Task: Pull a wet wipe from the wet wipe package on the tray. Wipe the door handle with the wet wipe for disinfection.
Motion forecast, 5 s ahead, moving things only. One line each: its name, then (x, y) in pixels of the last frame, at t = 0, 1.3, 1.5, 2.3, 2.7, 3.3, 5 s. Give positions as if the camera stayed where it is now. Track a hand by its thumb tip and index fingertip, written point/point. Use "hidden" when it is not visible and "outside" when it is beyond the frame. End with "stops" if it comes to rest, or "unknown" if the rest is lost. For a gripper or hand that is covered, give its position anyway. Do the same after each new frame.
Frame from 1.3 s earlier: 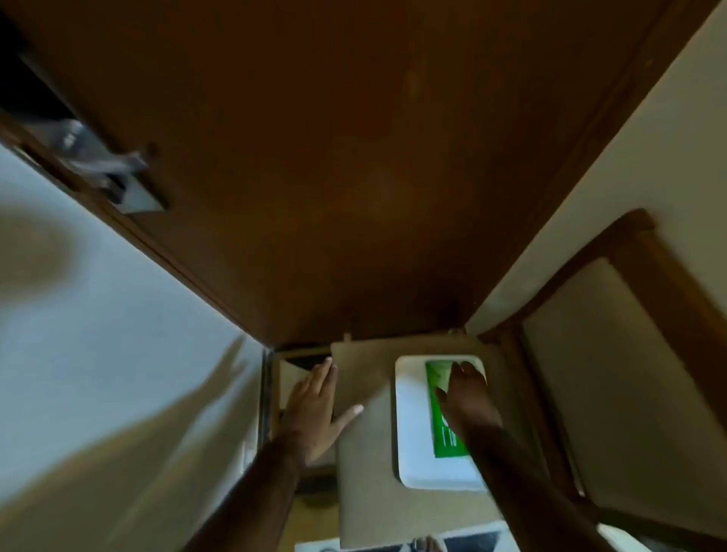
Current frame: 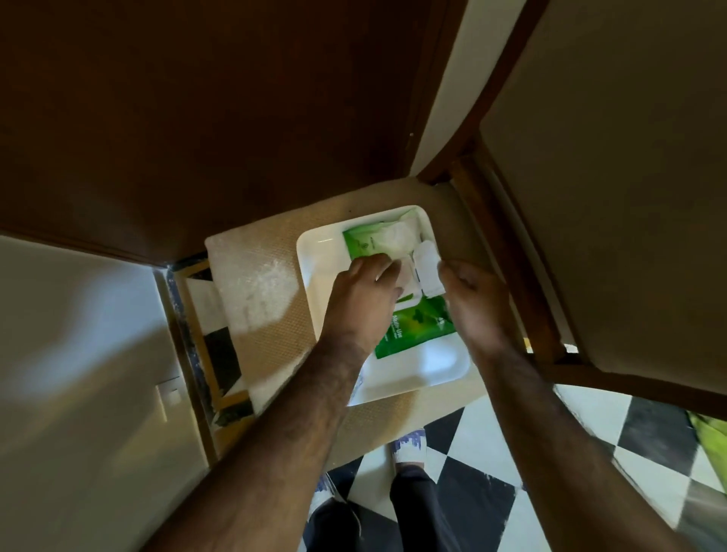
left hand: (396, 293)/(392, 269) (55, 206)/(47, 160) unknown
right hand: (438, 264)/(423, 276) (26, 151)/(13, 151) unknown

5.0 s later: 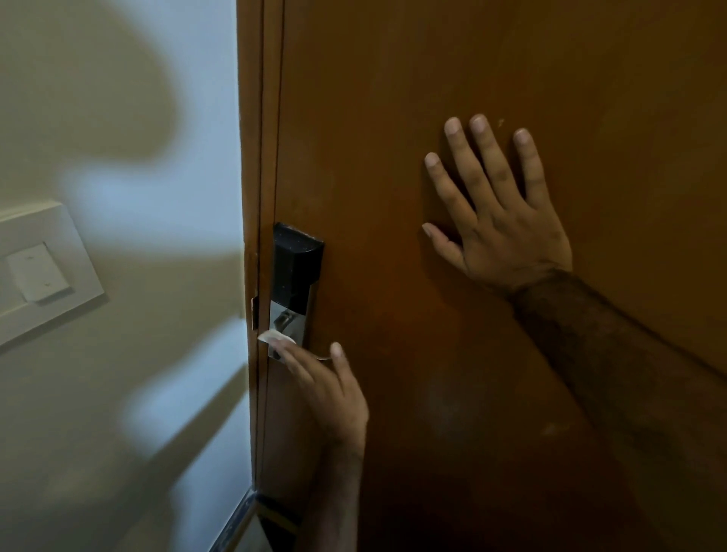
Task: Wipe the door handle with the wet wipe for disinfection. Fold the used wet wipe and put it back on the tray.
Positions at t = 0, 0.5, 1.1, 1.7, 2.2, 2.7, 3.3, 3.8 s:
white wet wipe: hidden hidden (316, 374) (355, 376) (382, 402) (418, 542) outside outside
right hand: (434, 216)/(444, 141) (434, 215)/(445, 139) (434, 216)/(444, 141) (352, 339)/(360, 325) (405, 384)/(397, 368) (429, 550)/(432, 537) outside outside

